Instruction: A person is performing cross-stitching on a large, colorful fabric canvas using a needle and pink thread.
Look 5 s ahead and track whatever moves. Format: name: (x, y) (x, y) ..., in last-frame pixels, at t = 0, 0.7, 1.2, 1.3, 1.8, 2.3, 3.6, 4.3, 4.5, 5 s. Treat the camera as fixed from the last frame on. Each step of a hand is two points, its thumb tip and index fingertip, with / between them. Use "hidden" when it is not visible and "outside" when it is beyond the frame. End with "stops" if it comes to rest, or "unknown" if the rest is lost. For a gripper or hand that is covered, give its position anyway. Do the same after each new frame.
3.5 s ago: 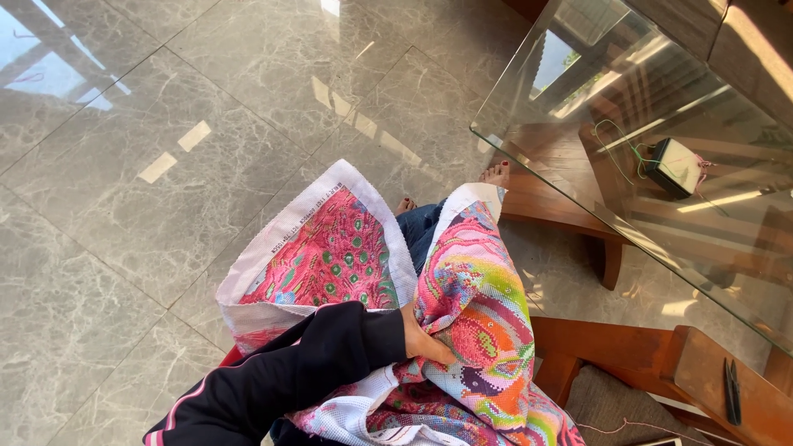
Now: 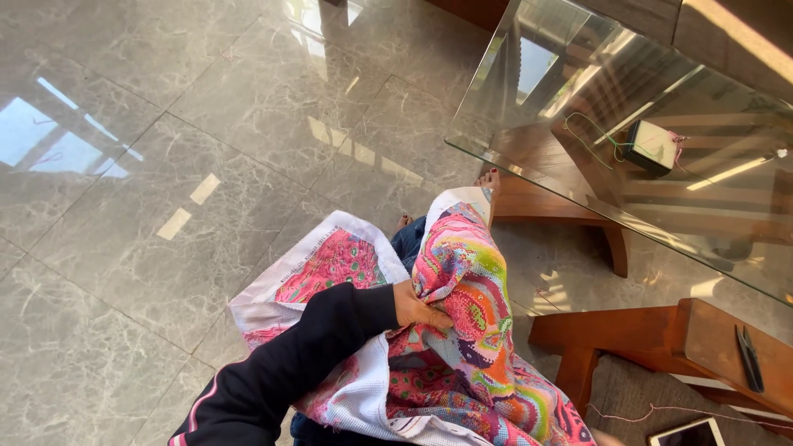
colorful cross-stitch canvas: (444, 310) (427, 291) (434, 277) (432, 273) (423, 269) (414, 264) (412, 290) (405, 280) stops
needle with pink thread: hidden (455, 318) (441, 300) (438, 296) (424, 278) (427, 259) hidden (453, 264) (438, 294) (418, 294)
left hand: (452, 329)/(469, 304) (432, 316)/(450, 294) (432, 309)/(444, 288) (429, 304)/(441, 285) (428, 294)/(439, 284) (419, 286)/(430, 275) (406, 317)/(418, 298) (408, 305)/(426, 282) (408, 305)/(425, 283) (409, 305)/(425, 288)

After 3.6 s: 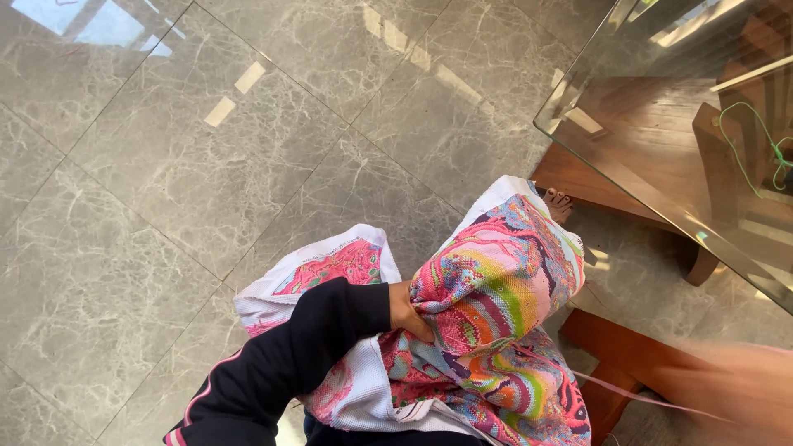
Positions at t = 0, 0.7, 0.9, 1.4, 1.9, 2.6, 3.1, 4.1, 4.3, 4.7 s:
needle with pink thread: hidden (503, 307) (477, 345) (453, 341) (450, 341) (451, 341) (452, 338) stops

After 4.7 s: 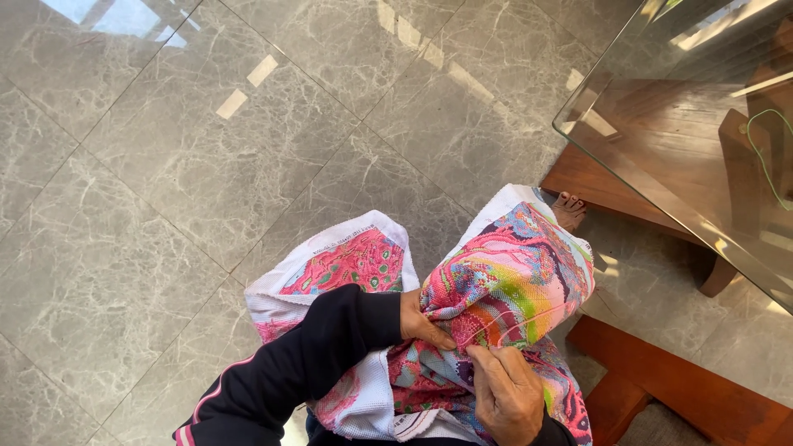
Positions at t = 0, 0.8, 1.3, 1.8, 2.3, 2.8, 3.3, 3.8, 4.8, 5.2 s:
left hand: (453, 349)/(476, 329) (456, 351)/(476, 325) (458, 350)/(473, 331) (458, 349)/(475, 327) (460, 349)/(474, 337) (462, 353)/(479, 333) (466, 356)/(475, 346) (462, 354)/(477, 337) (450, 359)/(467, 332) (451, 370)/(472, 338)

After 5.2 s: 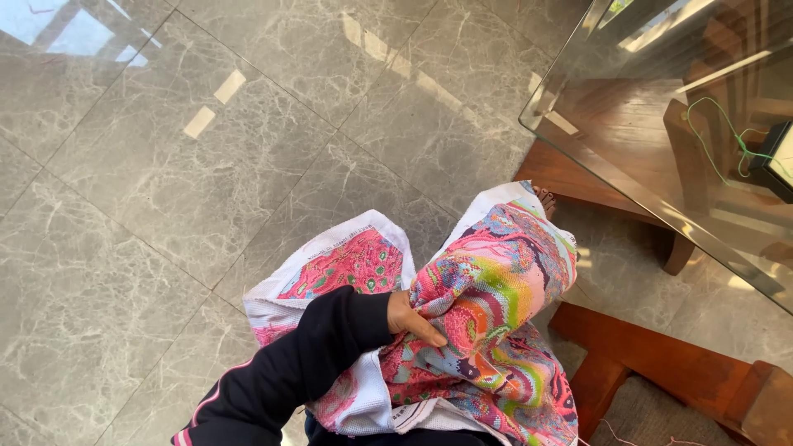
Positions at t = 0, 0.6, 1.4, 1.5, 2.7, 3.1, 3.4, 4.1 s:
left hand: (445, 351)/(463, 320) (456, 353)/(461, 338) (450, 352)/(469, 328) (449, 352)/(469, 328) (448, 356)/(471, 324) (445, 354)/(468, 325) (449, 355)/(471, 324) (446, 348)/(462, 327)

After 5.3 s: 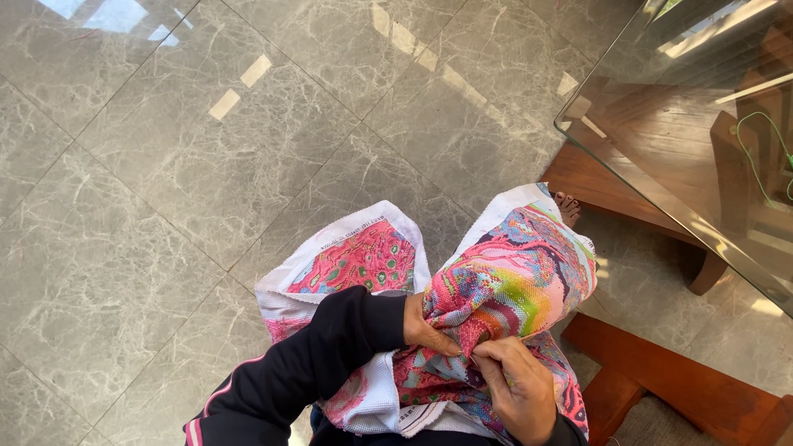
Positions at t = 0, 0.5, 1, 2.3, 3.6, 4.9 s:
colorful cross-stitch canvas: (455, 317) (454, 317) (453, 300) (450, 307) (445, 303) (445, 303)
needle with pink thread: (470, 356) (454, 351) hidden (469, 352) (456, 334) (457, 335)
left hand: (459, 354)/(481, 334) (454, 355)/(470, 336) (458, 337)/(468, 310) (452, 346)/(473, 324) (443, 338)/(456, 323) (449, 336)/(468, 309)
right hand: (478, 356)/(476, 353) (455, 360)/(457, 351) (787, 331)/(764, 319) (477, 356)/(469, 354) (467, 343)/(461, 331) (467, 333)/(459, 332)

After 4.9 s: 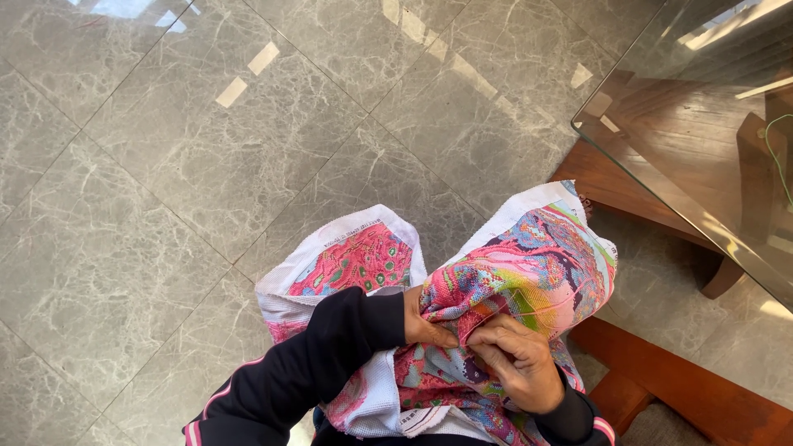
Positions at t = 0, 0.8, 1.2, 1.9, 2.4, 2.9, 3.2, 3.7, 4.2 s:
colorful cross-stitch canvas: (454, 310) (454, 320) stops
needle with pink thread: (466, 344) (455, 357) (445, 362) hidden hidden (468, 361) stops
left hand: (457, 345)/(477, 317) (448, 359)/(464, 339) (445, 356)/(465, 337) (456, 368)/(480, 327) (452, 366)/(477, 337) (454, 368)/(477, 343) (454, 370)/(475, 344) (454, 376)/(482, 342) (455, 365)/(475, 343)
right hand: (475, 343)/(468, 342) (456, 366)/(457, 359) (455, 381)/(450, 370) unknown

